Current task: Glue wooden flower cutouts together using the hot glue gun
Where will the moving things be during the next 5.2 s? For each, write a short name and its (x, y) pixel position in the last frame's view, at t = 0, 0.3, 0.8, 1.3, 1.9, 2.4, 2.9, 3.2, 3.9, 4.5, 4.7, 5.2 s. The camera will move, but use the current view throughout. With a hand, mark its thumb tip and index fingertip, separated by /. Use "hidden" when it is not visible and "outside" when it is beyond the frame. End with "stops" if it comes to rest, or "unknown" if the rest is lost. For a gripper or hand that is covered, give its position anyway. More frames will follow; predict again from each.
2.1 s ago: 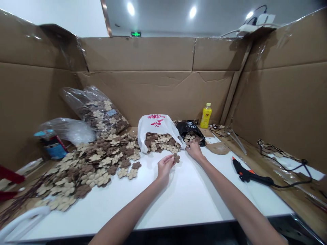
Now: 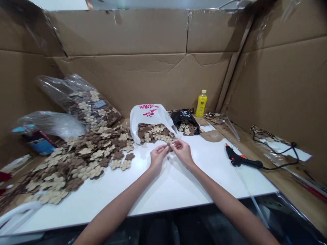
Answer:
black and orange hot glue gun: (239, 159) (239, 159) (239, 159) (239, 159) (239, 159) (239, 159) (236, 160) (212, 155) (189, 156) (190, 156) (207, 156) (239, 155)
brown wooden flower cutout: hidden hidden hidden hidden (147, 137) (170, 150) (171, 150) (171, 149) stops
left hand: (169, 148)/(167, 146) (170, 147)/(167, 146) (167, 146)/(166, 148) (173, 158)/(174, 158) (168, 154)/(169, 156) (171, 149)/(171, 147) (170, 149)/(171, 146) (170, 149)/(171, 147) (170, 149)/(171, 147) (168, 148)/(169, 146) stops
right hand: (171, 145)/(172, 144) (170, 146)/(167, 147) (171, 141)/(171, 143) (133, 132)/(130, 128) (150, 140)/(148, 141) (189, 156)/(181, 153) (247, 165)/(238, 155) (213, 160)/(208, 155) (191, 159)/(192, 161) (192, 160)/(191, 161) (211, 161)/(206, 155) (242, 155)/(235, 149)

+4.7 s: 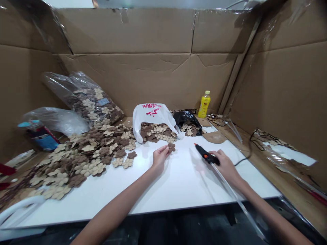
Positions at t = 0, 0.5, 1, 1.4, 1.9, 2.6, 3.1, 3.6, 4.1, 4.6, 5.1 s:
black and orange hot glue gun: (209, 157) (241, 157) (247, 161) stops
brown wooden flower cutout: hidden hidden hidden (184, 143) (174, 149) (175, 149) (174, 148) (178, 144) hidden hidden hidden
brown wooden flower cutout: hidden hidden hidden hidden hidden hidden hidden hidden hidden (160, 130) (168, 142)
left hand: (169, 147)/(170, 145) (170, 146)/(171, 145) (171, 148)/(172, 146) (172, 147)/(173, 146) (173, 148)/(174, 147) (175, 150)/(175, 147) (176, 151)/(174, 148) (177, 154)/(171, 144) (176, 160)/(179, 157) (175, 160)/(179, 159) (170, 145)/(169, 144)
right hand: (214, 162)/(208, 156) (244, 157)/(238, 151) (193, 135)/(189, 134) (185, 144)/(184, 143) (176, 149)/(176, 147) (176, 149)/(178, 148) (176, 149)/(179, 147) (177, 146)/(176, 146) (128, 122)/(122, 116) (159, 134)/(157, 134) (170, 145)/(169, 143)

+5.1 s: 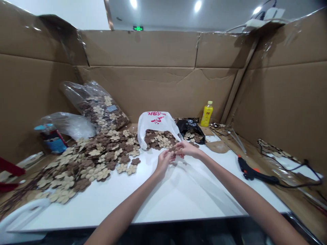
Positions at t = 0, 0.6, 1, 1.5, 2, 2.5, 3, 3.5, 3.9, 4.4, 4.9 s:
black and orange hot glue gun: (251, 173) (252, 171) (252, 172) (202, 161) (195, 164) (196, 163) (226, 169) (256, 171) (260, 174) stops
brown wooden flower cutout: (173, 149) (177, 155) stops
brown wooden flower cutout: (196, 145) (196, 145) (196, 145) (196, 145) (196, 145) (196, 145) (196, 145) (196, 145) (197, 145) (190, 143) (178, 154)
right hand: (175, 153)/(174, 151) (267, 180)/(249, 168) (262, 178)/(254, 170) (202, 166)/(200, 167) (196, 169)/(196, 170) (197, 168)/(198, 170) (233, 175)/(226, 167) (265, 175)/(258, 167) (202, 145)/(199, 144) (190, 145)/(191, 145) (179, 155)/(182, 153)

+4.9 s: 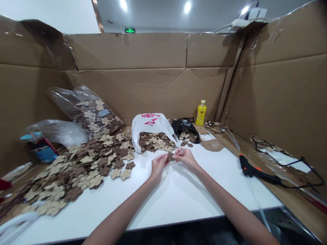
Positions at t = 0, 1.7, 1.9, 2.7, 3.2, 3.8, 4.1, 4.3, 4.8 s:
black and orange hot glue gun: (251, 170) (251, 170) (251, 170) (251, 170) (251, 170) (247, 167) (212, 159) (193, 160) (189, 162)
brown wooden flower cutout: (170, 157) (125, 149) hidden hidden hidden hidden hidden hidden hidden
brown wooden flower cutout: (171, 156) (125, 149) hidden hidden hidden hidden hidden hidden hidden
brown wooden flower cutout: hidden hidden hidden (166, 153) (172, 159) (170, 157) stops
right hand: (173, 157)/(176, 154) (126, 149)/(128, 151) (129, 139)/(123, 140) (171, 153)/(167, 156) (227, 169)/(217, 166) (254, 173)/(250, 165) (211, 165)/(208, 162) (191, 166)/(191, 166) (189, 167)/(189, 168)

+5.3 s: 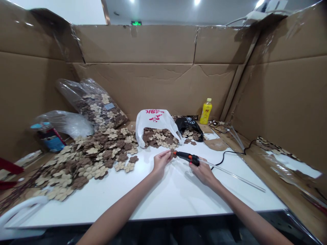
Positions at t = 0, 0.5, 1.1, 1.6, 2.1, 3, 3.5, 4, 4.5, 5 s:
black and orange hot glue gun: (192, 159) (216, 165) (248, 166) (253, 171) stops
brown wooden flower cutout: (193, 143) (193, 143) (193, 143) (194, 143) (180, 148) (174, 150) (176, 149) (175, 150) (174, 149) hidden
left hand: (172, 153)/(171, 151) (169, 150)/(167, 147) (170, 150)/(168, 147) (170, 151)/(169, 148) (171, 151)/(170, 148) (171, 151)/(171, 149) (174, 153)/(172, 150) (175, 153)/(173, 150) (176, 159)/(176, 154) (177, 164)/(177, 161)
right hand: (191, 163)/(193, 167) (221, 170)/(216, 161) (254, 168)/(250, 160) (193, 143)/(194, 143) (183, 147)/(183, 146) (175, 152)/(177, 151) (176, 152)/(180, 151) (174, 152)/(174, 152) (173, 147)/(175, 149) (120, 131)/(119, 128)

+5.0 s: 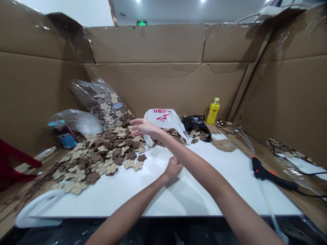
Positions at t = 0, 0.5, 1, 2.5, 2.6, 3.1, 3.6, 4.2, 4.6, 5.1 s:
black and orange hot glue gun: (263, 173) (263, 173) (263, 173) (263, 171) (263, 172) (245, 162) (202, 162) (203, 162) (204, 162) (226, 169)
brown wooden flower cutout: hidden hidden (178, 142) (183, 154) (183, 154) (184, 154) (182, 153) stops
left hand: (185, 163)/(185, 160) (184, 163)/(189, 165) (184, 163)/(188, 164) (185, 155)/(184, 155) (184, 154)/(185, 156) (183, 154)/(183, 152) (183, 153)/(182, 150) (183, 154)/(181, 151) (182, 153)/(181, 150) (180, 152)/(180, 148)
right hand: (130, 129)/(129, 127) (178, 146)/(175, 140) (177, 145)/(179, 141) (281, 180)/(267, 170) (280, 183)/(267, 169) (241, 167)/(238, 162) (202, 167)/(203, 168) (203, 168)/(205, 167) (203, 167)/(204, 168) (235, 175)/(228, 167)

